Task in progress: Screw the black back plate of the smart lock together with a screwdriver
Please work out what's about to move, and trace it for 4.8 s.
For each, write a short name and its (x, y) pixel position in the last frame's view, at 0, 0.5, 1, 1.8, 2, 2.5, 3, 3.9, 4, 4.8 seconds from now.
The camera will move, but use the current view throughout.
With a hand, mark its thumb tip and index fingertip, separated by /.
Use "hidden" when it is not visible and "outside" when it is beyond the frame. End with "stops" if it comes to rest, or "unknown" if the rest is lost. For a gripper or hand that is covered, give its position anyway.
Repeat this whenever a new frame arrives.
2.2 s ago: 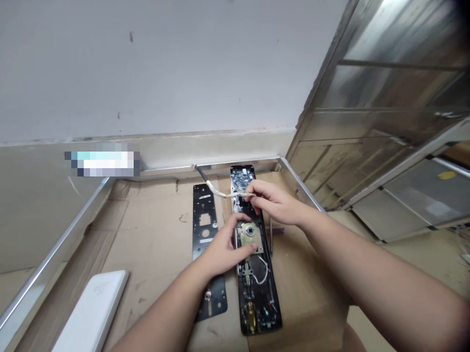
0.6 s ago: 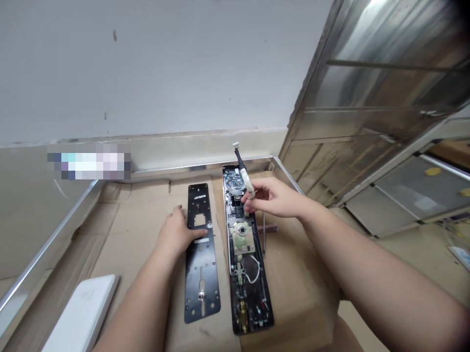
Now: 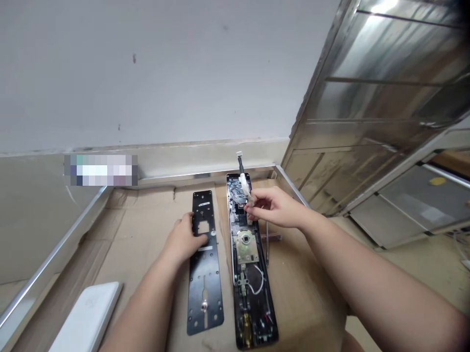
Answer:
black back plate: (205, 257) (206, 256) (204, 257) (196, 253) (186, 252) (165, 249) (187, 252) (234, 252) (237, 254) (243, 254)
white cable with connector: (244, 183) (244, 183) (241, 184) (236, 184) (225, 198) (209, 238) (208, 224) (207, 223) (206, 232) (214, 259)
left hand: (204, 236)/(194, 214) (217, 230)/(194, 214) (215, 233)/(191, 210) (201, 212)/(198, 209) (199, 211)/(202, 206) (189, 216)/(202, 196) (206, 221)/(215, 204) (225, 221)/(223, 210) (228, 223)/(225, 211) (239, 236)/(223, 210)
right hand: (248, 212)/(256, 212) (249, 211)/(256, 213) (247, 213)/(254, 214) (247, 212)/(247, 214) (243, 220)/(240, 221) (238, 235)/(233, 235) (238, 225)/(233, 225) (243, 226)/(236, 221) (244, 227)/(237, 224) (261, 218)/(267, 216)

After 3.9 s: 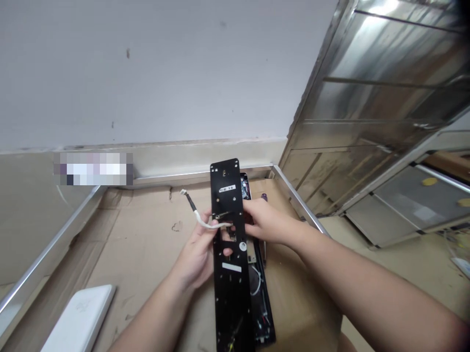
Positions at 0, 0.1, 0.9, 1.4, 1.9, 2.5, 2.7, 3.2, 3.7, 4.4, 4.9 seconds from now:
black back plate: (231, 254) (234, 256) (240, 256) (243, 259) (245, 259) (246, 252) stops
white cable with connector: (203, 224) (202, 233) (210, 262) (214, 274) (218, 284) stops
left hand: (223, 222)/(221, 210) (225, 224)/(222, 211) (237, 237)/(221, 210) (238, 239)/(224, 211) (232, 236)/(227, 212) (232, 232)/(223, 209) (235, 233)/(226, 211) (235, 235)/(226, 212) (240, 240)/(230, 216) (238, 238)/(237, 220) (238, 240)/(237, 226)
right hand: (241, 227)/(234, 222) (242, 227)/(235, 224) (259, 218)/(265, 216) (234, 221)/(230, 214) (237, 218)/(240, 213) (237, 210)/(242, 208) (237, 207)/(242, 207) (237, 208)/(242, 209) (241, 211)/(244, 209) (246, 194)/(245, 186) (245, 195)/(243, 189)

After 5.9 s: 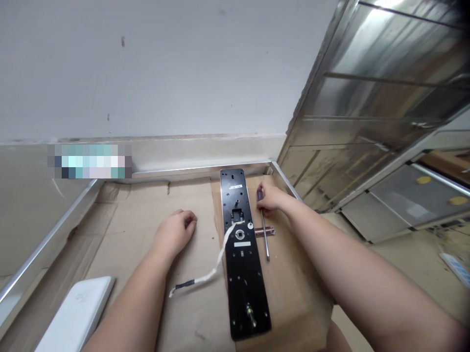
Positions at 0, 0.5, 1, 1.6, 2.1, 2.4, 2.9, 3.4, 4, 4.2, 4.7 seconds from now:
purple-handled screwdriver: (262, 211) (264, 185) (253, 181) (253, 178) (252, 179) (252, 181) (252, 182) (253, 179) (256, 177) (255, 176) (273, 132)
small screw: (195, 222) (204, 216) (213, 218) (210, 213) (210, 212) (211, 213) (212, 214) (214, 214) (218, 217) (216, 217) (220, 168)
left hand: (192, 223)/(195, 224) (203, 214)/(200, 214) (213, 217)/(209, 215) (213, 215)/(208, 213) (213, 215)/(209, 213) (215, 216)/(211, 215) (213, 221)/(214, 218) (218, 218)/(213, 215) (219, 222)/(217, 219) (220, 220)/(215, 213) (230, 226)/(221, 208)
right hand: (258, 207)/(257, 192) (272, 174)/(280, 151) (262, 172)/(278, 153) (262, 170)/(280, 151) (261, 171)/(279, 152) (261, 170)/(278, 154) (261, 169)/(278, 158) (264, 170)/(282, 147) (260, 174)/(284, 146) (261, 174)/(286, 144) (280, 136)/(336, 94)

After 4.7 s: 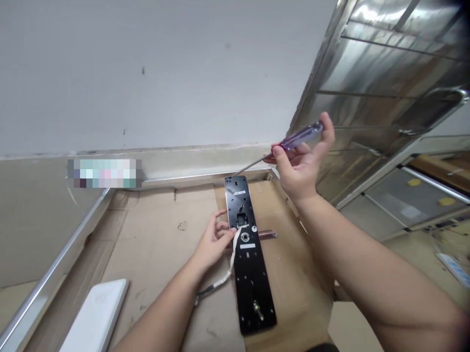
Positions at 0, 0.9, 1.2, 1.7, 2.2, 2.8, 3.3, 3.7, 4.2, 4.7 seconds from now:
purple-handled screwdriver: (276, 154) (243, 149) (233, 148) (227, 148) (229, 144) stops
left hand: (236, 229)/(226, 213) (241, 235)/(226, 208) (241, 236)/(227, 207) (242, 235)/(227, 207) (241, 236)/(227, 207) (241, 236)/(227, 207) (242, 237)/(233, 212) (241, 236)/(236, 217) stops
right hand: (280, 150)/(324, 117) (242, 150)/(262, 109) (232, 148)/(240, 101) (223, 133)/(222, 107) (223, 108)/(223, 100) (215, 110)/(226, 103) (222, 108)/(233, 108) (213, 109)/(227, 109) (218, 107)/(231, 109) (227, 106)/(236, 109)

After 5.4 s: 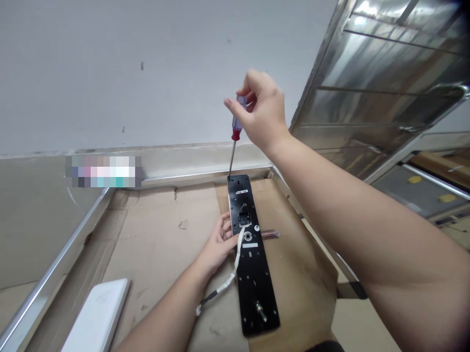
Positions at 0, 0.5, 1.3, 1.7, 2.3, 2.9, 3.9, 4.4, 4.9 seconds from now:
black back plate: (250, 248) (250, 248) (250, 248) (250, 248) (250, 248) (250, 248) (243, 231) stops
smart lock body with handle: (250, 251) (250, 251) (250, 251) (250, 251) (250, 251) (250, 251) (243, 234) stops
purple-handled screwdriver: (235, 141) (236, 142) (234, 141) (236, 142) (240, 143) (250, 139) (272, 223) (281, 219) (286, 214)
left hand: (244, 234)/(235, 215) (244, 235)/(235, 215) (244, 236)/(235, 215) (244, 235)/(235, 215) (244, 236)/(236, 216) (244, 236)/(237, 215) (192, 220)/(194, 213) (218, 237)/(223, 239) (215, 237)/(219, 237)
right hand: (227, 100)/(245, 104) (230, 99)/(245, 107) (230, 99)/(243, 107) (233, 111)/(243, 107) (241, 111)/(249, 105) (261, 103)/(271, 96) (250, 198)/(253, 197) (255, 196)/(260, 197) (262, 194)/(266, 193)

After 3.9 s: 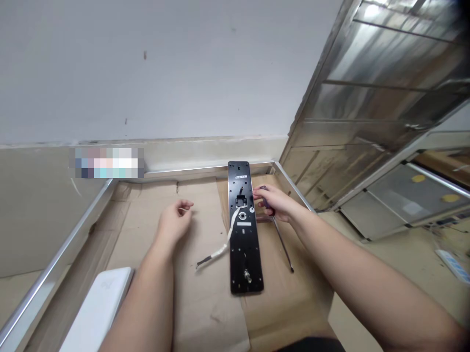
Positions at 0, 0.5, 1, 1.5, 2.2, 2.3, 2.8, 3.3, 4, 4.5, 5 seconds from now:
purple-handled screwdriver: (272, 217) (282, 214) (287, 209) (290, 191) (289, 182) (289, 182) (304, 180) (288, 183) (278, 185) (267, 181) (265, 184)
small screw: (222, 226) (222, 226) (222, 226) (224, 231) (224, 217) (226, 217) (229, 213) (241, 218) (236, 216) (220, 206) (228, 211)
left hand: (193, 213)/(195, 206) (219, 230)/(224, 232) (215, 230)/(220, 230) (220, 233)/(224, 233) (222, 218)/(222, 221) (224, 218)/(225, 219) (229, 214)/(227, 215) (237, 223)/(238, 220) (236, 220)/(235, 217) (222, 210)/(219, 206) (227, 215)/(226, 206)
right hand: (251, 193)/(254, 191) (257, 190)/(261, 192) (264, 188)/(267, 188) (285, 161)/(285, 173) (291, 163)/(291, 166) (289, 163)/(291, 164) (317, 157)/(318, 161) (320, 154)/(310, 165) (309, 157)/(298, 168) (292, 162)/(286, 166) (281, 164)/(281, 171)

